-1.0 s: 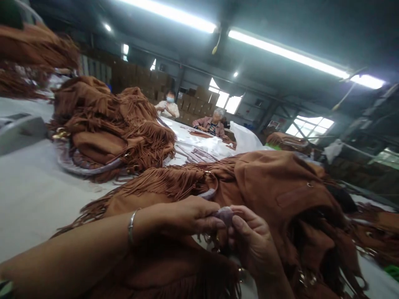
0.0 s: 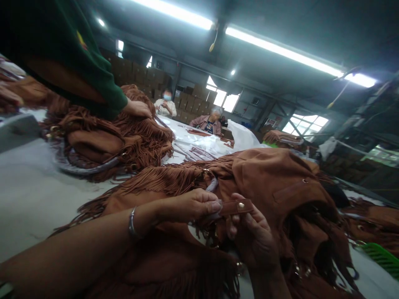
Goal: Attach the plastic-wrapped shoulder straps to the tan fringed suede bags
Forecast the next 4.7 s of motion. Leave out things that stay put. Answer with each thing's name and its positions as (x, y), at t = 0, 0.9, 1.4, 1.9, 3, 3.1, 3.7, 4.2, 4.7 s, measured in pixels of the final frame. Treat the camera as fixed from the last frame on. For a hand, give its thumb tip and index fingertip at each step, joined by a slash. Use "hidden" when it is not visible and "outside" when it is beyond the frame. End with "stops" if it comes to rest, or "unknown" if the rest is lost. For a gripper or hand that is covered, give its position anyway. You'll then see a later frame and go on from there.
tan fringed suede bag: (162, 237) (152, 253) (146, 246) (147, 230) (141, 233) (142, 233) (147, 221) (137, 229) (140, 230)
plastic-wrapped shoulder strap: (219, 208) (244, 227) (229, 235) (218, 236) (213, 238) (209, 233) (209, 208) (206, 233) (211, 238)
left hand: (225, 206)/(212, 218) (246, 283)/(229, 268) (217, 236)/(216, 234) (208, 215)/(210, 219) (208, 221)/(211, 205) (212, 237)/(211, 212) (211, 243)/(204, 223) (211, 237)/(208, 216) (201, 218)/(204, 205)
right hand: (243, 212)/(235, 196) (289, 215)/(281, 213) (253, 207)/(250, 209) (224, 203)/(221, 208) (212, 204)/(213, 208) (213, 202)/(214, 208) (216, 201)/(215, 209) (210, 206)/(211, 214) (210, 203)/(210, 215)

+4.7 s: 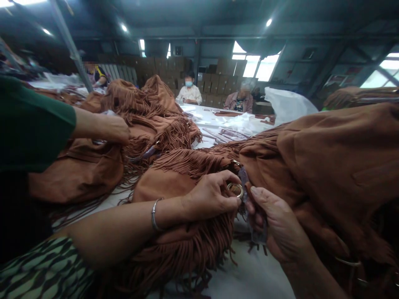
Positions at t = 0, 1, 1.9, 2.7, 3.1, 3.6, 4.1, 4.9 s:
tan fringed suede bag: (178, 208) (175, 219) (174, 217) (173, 218) (174, 217) (171, 216) (170, 218) (172, 213)
plastic-wrapped shoulder strap: (254, 224) (246, 188) (241, 187) (241, 190) (239, 190) (239, 192) (239, 197) (237, 194)
left hand: (240, 202)/(241, 188) (240, 194)/(247, 224) (245, 209)/(242, 227) (249, 218)/(237, 231) (249, 224)/(232, 230) (251, 228)/(236, 235) (249, 232)/(239, 248) (242, 230)/(242, 237)
right hand: (249, 186)/(251, 200) (243, 216)/(246, 216) (247, 225)/(249, 226) (259, 206)/(252, 200) (248, 210)/(239, 206) (248, 214)/(245, 213) (251, 224)/(248, 219) (249, 226)/(248, 220)

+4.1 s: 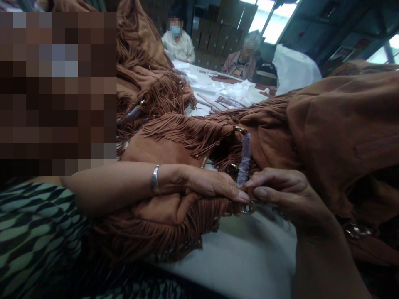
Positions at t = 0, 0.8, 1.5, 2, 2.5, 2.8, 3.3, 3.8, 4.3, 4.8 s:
tan fringed suede bag: (165, 187) (167, 181) (167, 180) (168, 182) (166, 183) (164, 182) (164, 182) (165, 186) (170, 165) (172, 158)
plastic-wrapped shoulder strap: (244, 166) (243, 163) (244, 160) (242, 158) (242, 156) (242, 156) (242, 155) (242, 163) (253, 175) (259, 179)
left hand: (255, 201)/(239, 213) (247, 198)/(245, 205) (247, 181)/(243, 190) (245, 184)/(245, 194) (246, 185)/(246, 193) (247, 185)/(245, 195) (247, 184)/(244, 198) (252, 199)/(242, 213) (259, 214)/(247, 215) unknown
right hand: (254, 192)/(251, 188) (253, 194)/(253, 189) (255, 172)/(254, 168) (248, 170)/(246, 168) (246, 169)/(243, 171) (246, 173)/(244, 172) (249, 173)/(245, 172) (254, 197)/(250, 195) (256, 215)/(253, 217) (248, 215)/(251, 215)

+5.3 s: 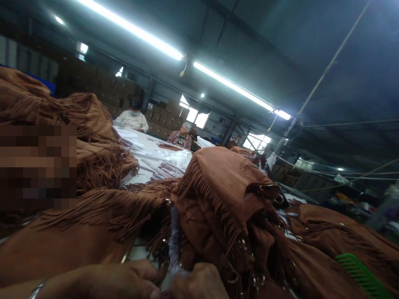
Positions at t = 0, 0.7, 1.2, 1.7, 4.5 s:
tan fringed suede bag: (81, 245) (47, 298) (49, 280) (52, 292) outside
plastic-wrapped shoulder strap: (175, 253) (163, 249) (171, 244) hidden (191, 268)
left hand: outside (155, 291)/outside (158, 285)/(150, 298) (158, 284)/outside outside
right hand: outside (161, 290)/(157, 298) (175, 281)/(170, 288) unknown

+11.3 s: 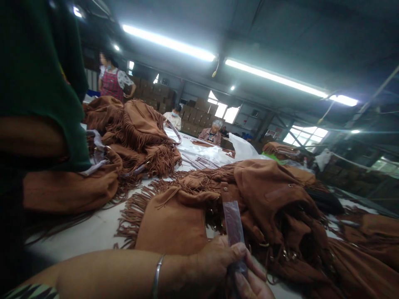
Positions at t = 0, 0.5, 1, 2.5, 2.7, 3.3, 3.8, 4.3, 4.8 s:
plastic-wrapped shoulder strap: (236, 241) (232, 249) (237, 241) (235, 239) (228, 231) (231, 229) (229, 232) (233, 228) (227, 235)
left hand: (248, 244)/(252, 267) (244, 245)/(245, 263) (252, 256)/(247, 271) (216, 204)/(213, 196) (215, 203)/(210, 195) (213, 209)/(215, 192) (214, 209)/(215, 190) (212, 211)/(217, 192) (212, 207)/(217, 190)

